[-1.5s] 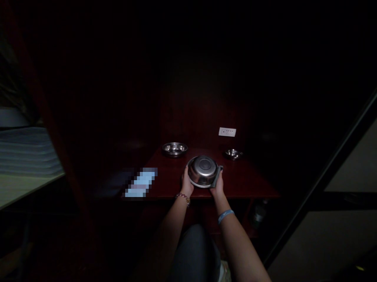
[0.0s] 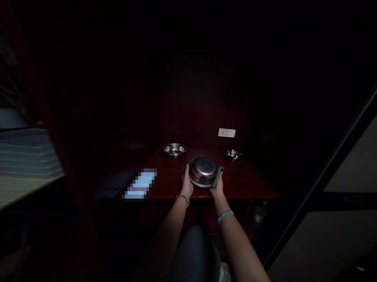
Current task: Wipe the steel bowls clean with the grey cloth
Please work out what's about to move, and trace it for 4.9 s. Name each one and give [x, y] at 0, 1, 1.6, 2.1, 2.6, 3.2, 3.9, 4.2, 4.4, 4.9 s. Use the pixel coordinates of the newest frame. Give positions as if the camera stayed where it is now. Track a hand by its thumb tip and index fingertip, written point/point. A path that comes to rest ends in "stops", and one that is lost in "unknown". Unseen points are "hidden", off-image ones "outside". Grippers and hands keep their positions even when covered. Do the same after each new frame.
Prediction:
left hand: [189, 165]/[193, 164] [190, 166]/[192, 163] [190, 166]/[191, 165] [187, 168]/[191, 166] [187, 169]/[190, 168] [187, 169]/[190, 167] [188, 169]/[190, 167] [191, 168]/[193, 167] [197, 168]/[195, 166] [192, 166]/[192, 163]

